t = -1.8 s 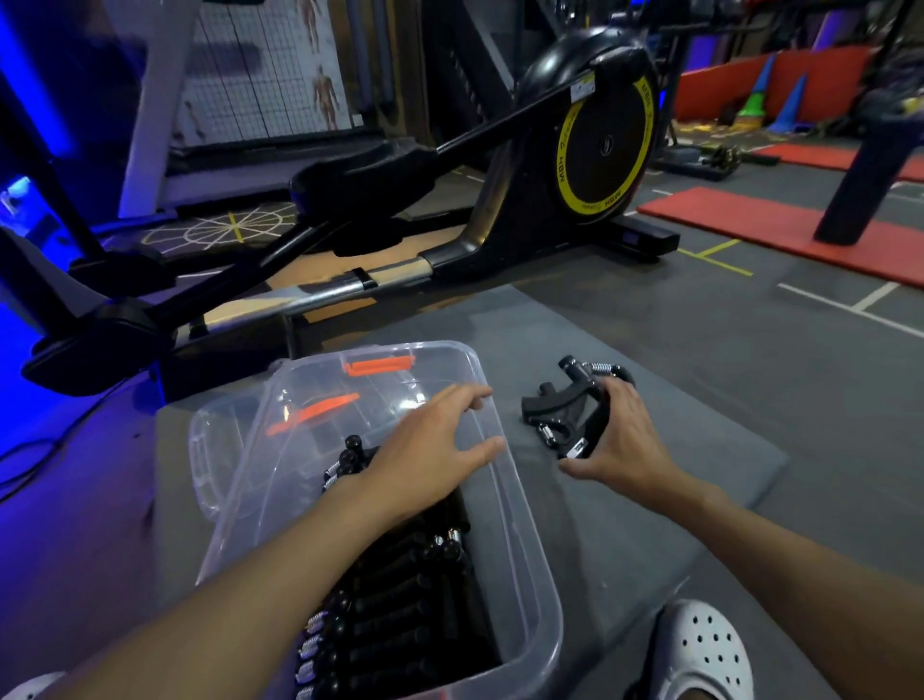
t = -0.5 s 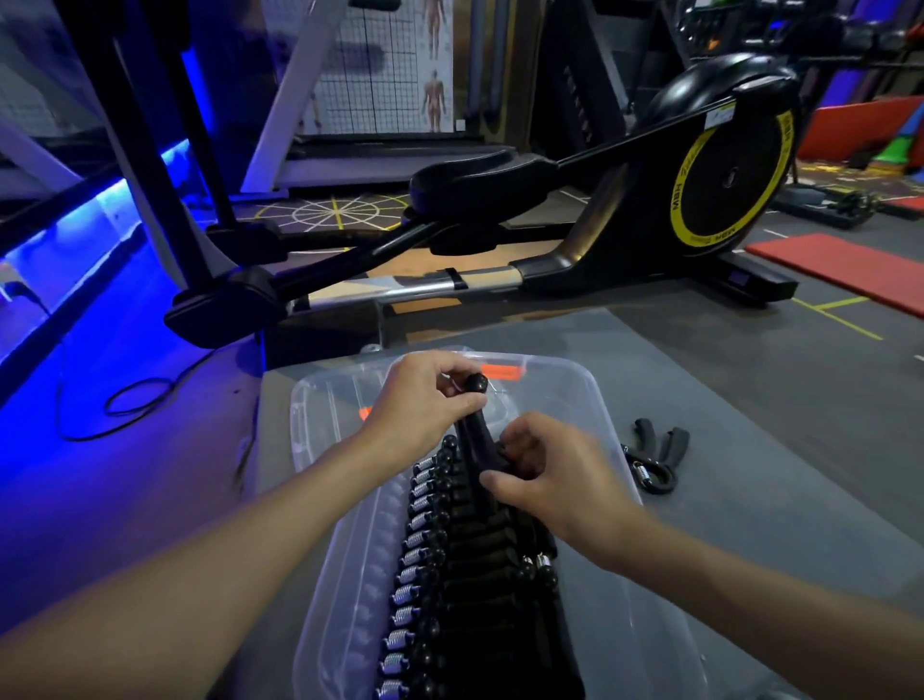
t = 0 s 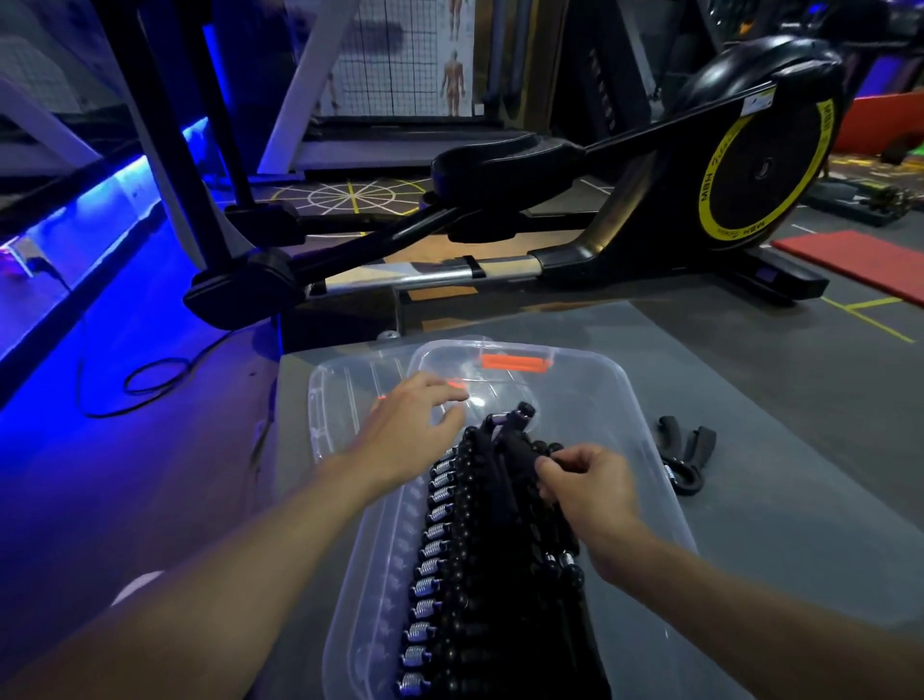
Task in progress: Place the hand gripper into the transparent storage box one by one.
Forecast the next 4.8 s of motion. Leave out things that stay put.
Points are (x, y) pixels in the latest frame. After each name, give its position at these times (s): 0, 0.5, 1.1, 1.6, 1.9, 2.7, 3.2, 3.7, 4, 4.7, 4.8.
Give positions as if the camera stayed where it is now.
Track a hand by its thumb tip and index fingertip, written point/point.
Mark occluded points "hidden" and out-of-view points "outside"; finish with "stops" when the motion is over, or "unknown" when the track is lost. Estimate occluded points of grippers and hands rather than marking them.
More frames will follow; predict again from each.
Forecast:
black hand gripper: (683, 458) (683, 458) (683, 458) (683, 458) (683, 458) (663, 495) (670, 484) (702, 385) (621, 408) (547, 507) (540, 515)
left hand: (461, 402)/(472, 397) (465, 399)/(473, 398) (465, 400)/(471, 394) (638, 420)/(620, 390) (688, 483)/(666, 409) (691, 482)/(669, 407) (688, 480)/(670, 412) (639, 381)/(629, 351) (589, 370)/(583, 361) (532, 433)/(539, 424) (529, 439)/(536, 438)
right hand: (540, 464)/(541, 472) (523, 480)/(526, 464) (521, 493)/(538, 467) (700, 434)/(687, 430) (695, 496)/(695, 480) (666, 521)/(670, 463) (670, 518)/(691, 478) (694, 432)/(737, 386) (613, 464)/(652, 402) (561, 548)/(571, 442) (546, 557)/(569, 466)

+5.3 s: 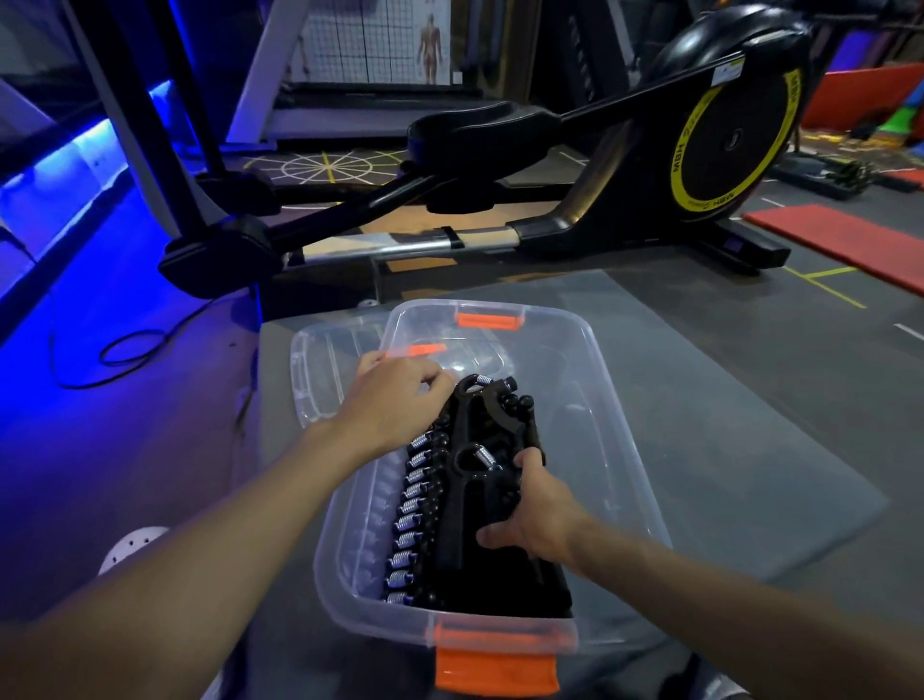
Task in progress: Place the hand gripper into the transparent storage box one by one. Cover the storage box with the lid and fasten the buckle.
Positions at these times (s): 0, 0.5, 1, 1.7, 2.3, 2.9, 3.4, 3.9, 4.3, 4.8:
black hand gripper: (482, 498) (481, 509) (499, 509) (499, 509) (499, 509) (499, 509) (499, 509) hidden hidden hidden
clear lid with orange handle: (400, 358) (400, 358) (400, 358) (400, 358) (396, 357) (295, 317) (391, 349) (475, 409) (490, 412) (493, 422)
left hand: (449, 368)/(437, 400) (445, 367)/(438, 397) (421, 381)/(424, 352) (355, 380)/(349, 361) (337, 428)/(332, 415) (289, 335)/(270, 347) (485, 408)/(443, 410) (550, 481)/(526, 457) (536, 549)/(522, 473) (544, 583)/(531, 487)
right hand: (473, 537)/(509, 468) (474, 534)/(507, 455) (555, 431)/(582, 370) (441, 356)/(456, 322) (349, 368)/(356, 350) (366, 383)/(371, 348) (549, 338)/(540, 304) (593, 416)/(588, 392) (610, 415)/(609, 373) (614, 428)/(626, 377)

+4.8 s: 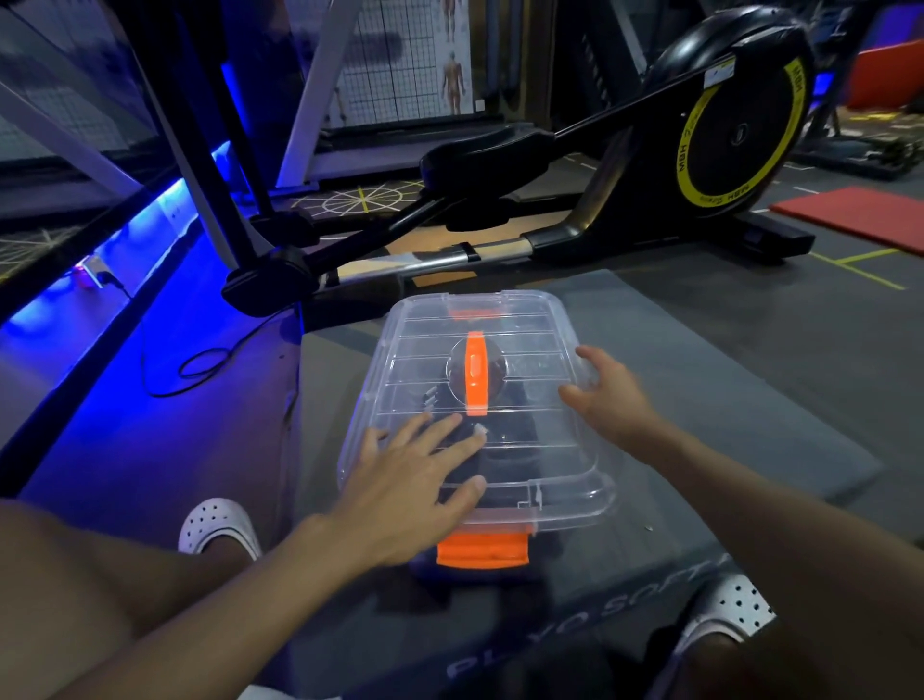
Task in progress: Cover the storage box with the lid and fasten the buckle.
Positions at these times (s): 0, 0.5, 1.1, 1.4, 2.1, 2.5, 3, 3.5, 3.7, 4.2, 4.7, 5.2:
clear lid with orange handle: (476, 393) (477, 395) (438, 360) (444, 358) (450, 363) stops
clear storage box with orange buckles: (479, 440) (479, 440) (442, 404) (445, 402) (450, 403) (449, 400) (452, 399) (447, 399) (447, 397) (452, 388) stops
left hand: (478, 479)/(484, 425) (461, 484)/(460, 447) (385, 420)/(409, 387) (444, 362)/(438, 336) (457, 369)/(452, 329) (452, 360)/(461, 332) (507, 400)/(499, 358) (494, 379)/(504, 339) (560, 373)/(553, 350) (571, 398)/(564, 362) (571, 397)/(565, 363) (495, 357)/(499, 335)
right hand: (562, 386)/(577, 346) (560, 392)/(574, 359) (510, 369)/(528, 357) (521, 326)/(541, 309) (528, 313)/(562, 298) (551, 331)/(604, 332) (563, 345)/(596, 328) (568, 372)/(611, 370) (593, 341)/(622, 357) (577, 357)/(582, 355) (585, 351)/(583, 355) (574, 345)/(577, 343)

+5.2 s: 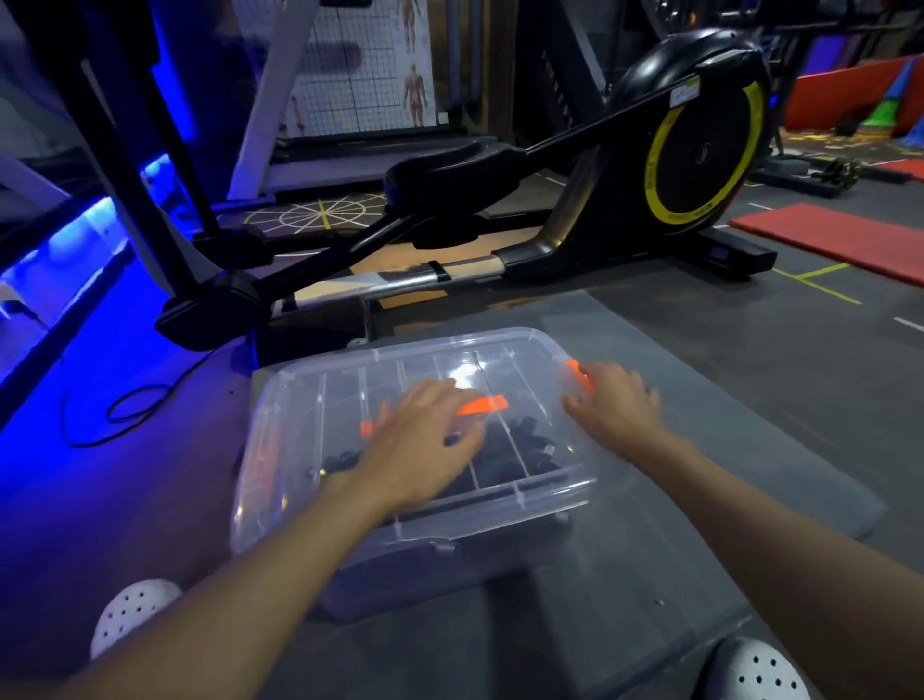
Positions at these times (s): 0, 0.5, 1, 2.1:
left hand: (483, 422)/(484, 390) (285, 437)/(257, 455) (279, 453)/(279, 456) (350, 421)/(319, 385)
right hand: (569, 396)/(572, 391) (383, 455)/(382, 413) (380, 457)/(382, 412) (519, 414)/(530, 382)

